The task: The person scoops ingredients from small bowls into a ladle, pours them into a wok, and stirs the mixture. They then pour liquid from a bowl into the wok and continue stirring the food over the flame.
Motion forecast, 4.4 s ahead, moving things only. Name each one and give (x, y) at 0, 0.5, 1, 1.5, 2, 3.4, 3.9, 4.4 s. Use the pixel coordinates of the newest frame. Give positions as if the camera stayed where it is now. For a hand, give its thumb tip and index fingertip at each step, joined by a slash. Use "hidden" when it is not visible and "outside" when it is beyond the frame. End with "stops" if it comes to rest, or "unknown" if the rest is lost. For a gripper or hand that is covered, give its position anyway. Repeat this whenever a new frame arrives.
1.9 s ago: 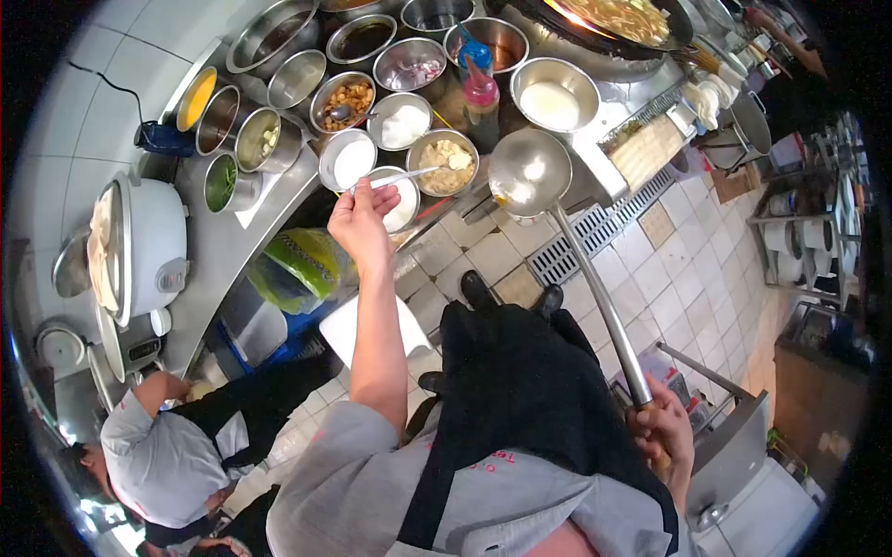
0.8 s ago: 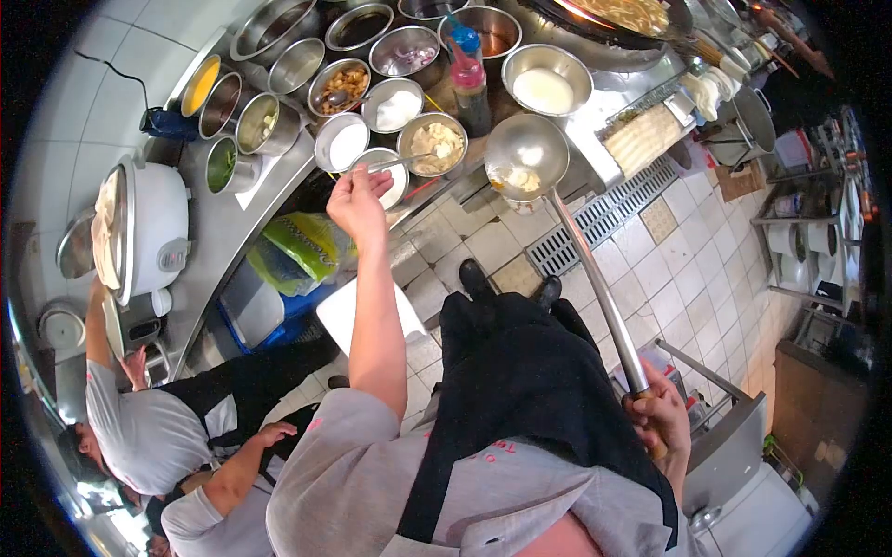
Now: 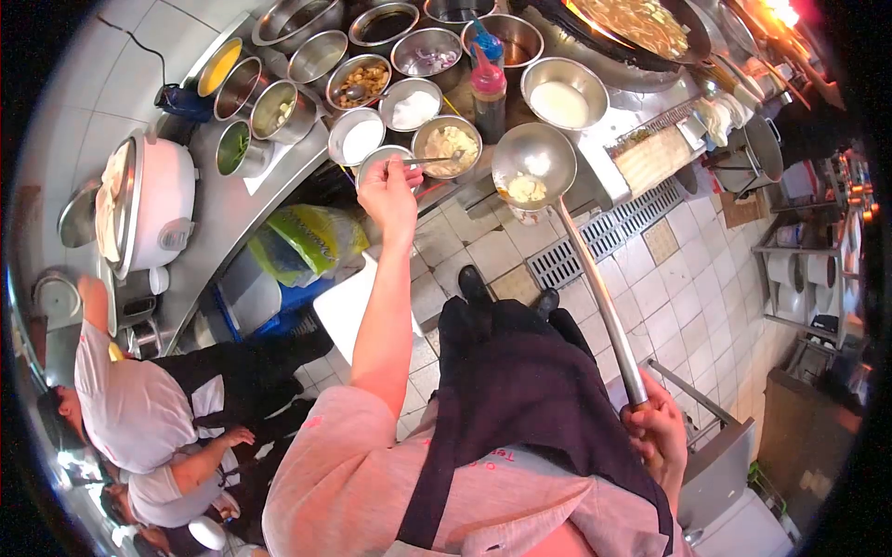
long steel ladle with wooden grip: (581, 251) (585, 254) (586, 249) (540, 225) (501, 219) (682, 36) (702, 32) (724, 43)
small metal spoon: (425, 162) (412, 164) (382, 188) (360, 203) (364, 203) (354, 189) stops
left hand: (396, 157)/(403, 159) (375, 166)/(382, 166) (372, 196)/(373, 193) (325, 214)/(333, 214) (340, 205)/(345, 204) (427, 164)/(392, 146) (521, 98)/(474, 105) (522, 94)/(488, 110)
right hand: (638, 418)/(629, 365) (642, 425)/(633, 370) (645, 421)/(639, 367) (643, 411)/(626, 351) (610, 407)/(593, 342) (712, 116)/(701, 84) (731, 86)/(722, 62) (754, 83)/(744, 79)

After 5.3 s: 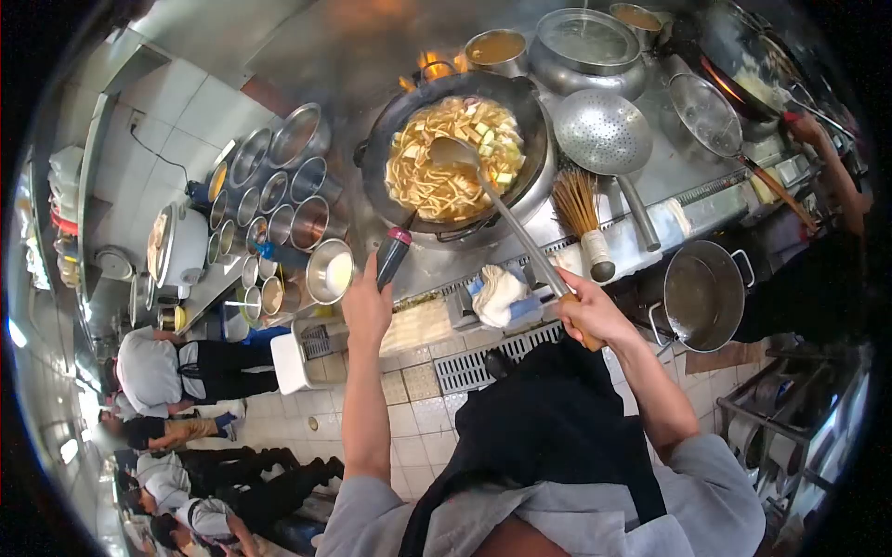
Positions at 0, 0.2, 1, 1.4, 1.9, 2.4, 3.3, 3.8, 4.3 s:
long steel ladle with wooden grip: (510, 220) (520, 224) (494, 209) (493, 204) (499, 203) (488, 198) (462, 231) (453, 210) (467, 208)
pink-capped squeeze bottle of dark sauce: (392, 258) (388, 262) (375, 261) (377, 250) (381, 251) (381, 251) (366, 266) (337, 273) (273, 272)
left hand: (387, 289)/(373, 257) (383, 291)/(369, 260) (368, 293)/(354, 261) (368, 282)/(356, 251) (377, 280)/(363, 251) (376, 286)/(361, 255) (356, 297)/(346, 270) (338, 300)/(318, 279) (282, 274)/(265, 276)
right hand: (560, 313)/(549, 270) (566, 320)/(559, 276) (527, 292)/(528, 252) (523, 287)/(524, 248) (543, 265)/(525, 245) (539, 285)/(529, 250) (505, 307)/(503, 274) (500, 302)/(503, 267) (505, 300)/(515, 261)

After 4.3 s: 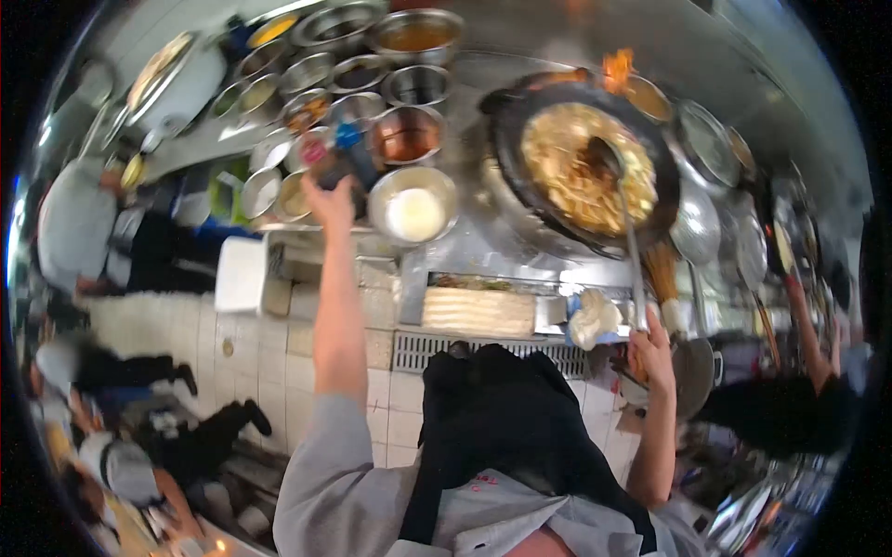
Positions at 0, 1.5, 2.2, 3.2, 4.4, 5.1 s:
long steel ladle with wooden grip: (630, 237) (741, 128) (740, 151) (752, 204) (744, 232) (601, 272)
pink-capped squeeze bottle of dark sauce: (325, 166) (344, 183) stops
steel bowl of white starch slurry: (413, 206) (413, 206) (413, 206) (413, 206) (413, 206) (441, 205)
left hand: (347, 176)/(316, 167) (488, 435)/(468, 432) (486, 451)/(474, 451) (561, 356)/(551, 357) (437, 282)/(427, 276) (427, 225)/(423, 223)
right hand: (634, 334)/(646, 303) (738, 142)/(744, 148) (742, 154)/(749, 161) (742, 258)/(746, 241) (767, 302)/(751, 282) (670, 364)/(637, 331)

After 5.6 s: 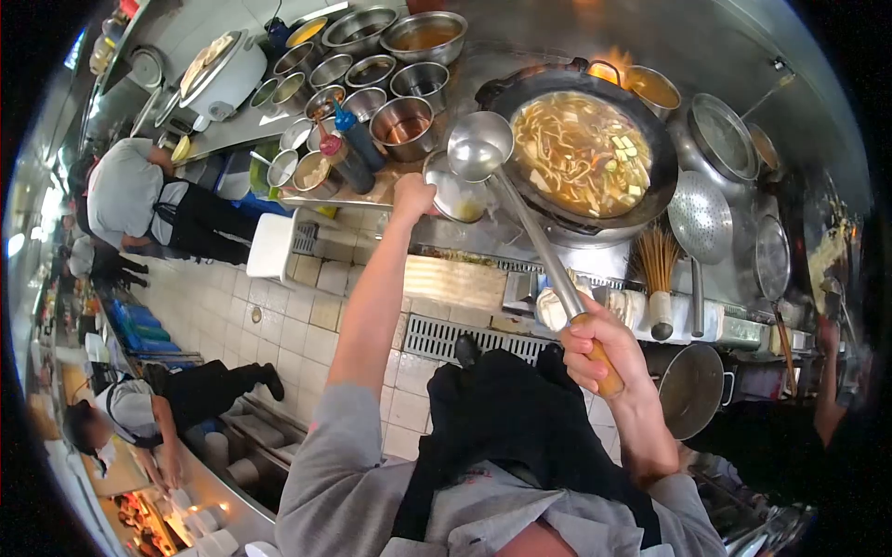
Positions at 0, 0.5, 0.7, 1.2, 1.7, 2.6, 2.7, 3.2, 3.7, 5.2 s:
long steel ladle with wooden grip: (530, 226) (565, 228) (542, 224) (455, 207) (424, 227) (422, 226) (420, 229) (421, 229) (421, 227) (417, 236)
steel bowl of white starch slurry: (456, 187) (416, 134) (418, 172) (397, 183) stops
left hand: (430, 189)/(431, 192) (402, 166)/(397, 168) (396, 195)/(396, 198) (392, 207)/(390, 207) (395, 207)/(395, 204) (384, 208)/(380, 202) (384, 208)/(379, 202) (362, 198)/(360, 195) (378, 209)/(372, 200) (368, 204)/(363, 199)
right hand: (579, 328)/(560, 288) (614, 353)/(598, 308) (600, 347)/(583, 303) (511, 306)/(506, 265) (476, 325)/(473, 277) (475, 320)/(471, 274) (472, 324)/(468, 277) (499, 326)/(488, 275) (477, 323)/(471, 273) (492, 332)/(481, 280)

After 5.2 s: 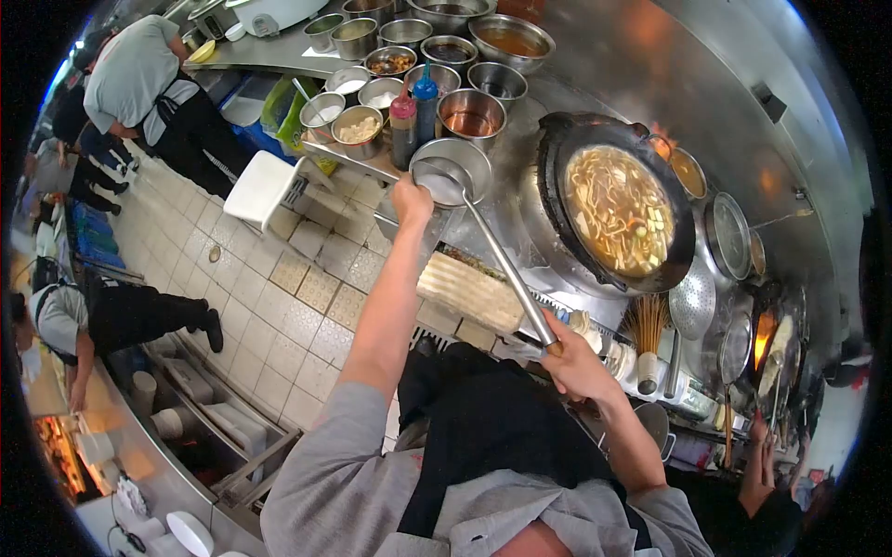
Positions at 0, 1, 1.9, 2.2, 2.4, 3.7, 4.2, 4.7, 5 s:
left hand: (417, 185)/(411, 177) (409, 179)/(402, 171) (424, 195)/(418, 189) (406, 176)/(397, 167) (422, 195)/(409, 188) (405, 179)/(391, 166) (433, 199)/(412, 185) stops
right hand: (548, 362)/(544, 309) (553, 357)/(546, 307) (532, 357)/(529, 305) (551, 358)/(547, 306) (551, 343)/(550, 295) (539, 358)/(540, 306) (530, 340)/(532, 293) (514, 344)/(513, 299) (531, 347)/(524, 302)

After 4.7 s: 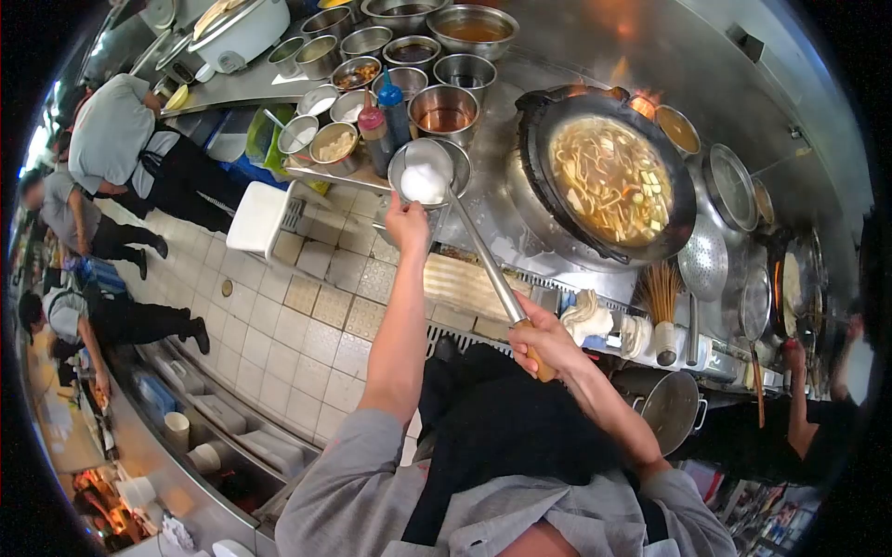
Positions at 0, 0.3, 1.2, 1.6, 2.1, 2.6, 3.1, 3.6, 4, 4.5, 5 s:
long steel ladle with wooden grip: (477, 241) (480, 243) (488, 240) (476, 250) (493, 233) (632, 240) (698, 320) (689, 339) stops
left hand: (417, 202)/(393, 190) (412, 200)/(392, 186) (413, 201)/(401, 192) (414, 203)/(396, 192) (445, 239)/(425, 221) (499, 311)/(495, 283) (534, 362)/(526, 342) (557, 356)/(539, 349) (547, 363)/(540, 359) (533, 415)/(538, 396) (539, 507)/(548, 497)
right hand: (513, 336)/(507, 291) (529, 338)/(517, 292) (527, 336)/(525, 286) (518, 350)/(511, 300) (542, 355)/(540, 297) (636, 382)/(650, 327) (671, 390)/(691, 369) (669, 424)/(662, 420) (525, 521)/(517, 523) (493, 549)/(479, 546) outside

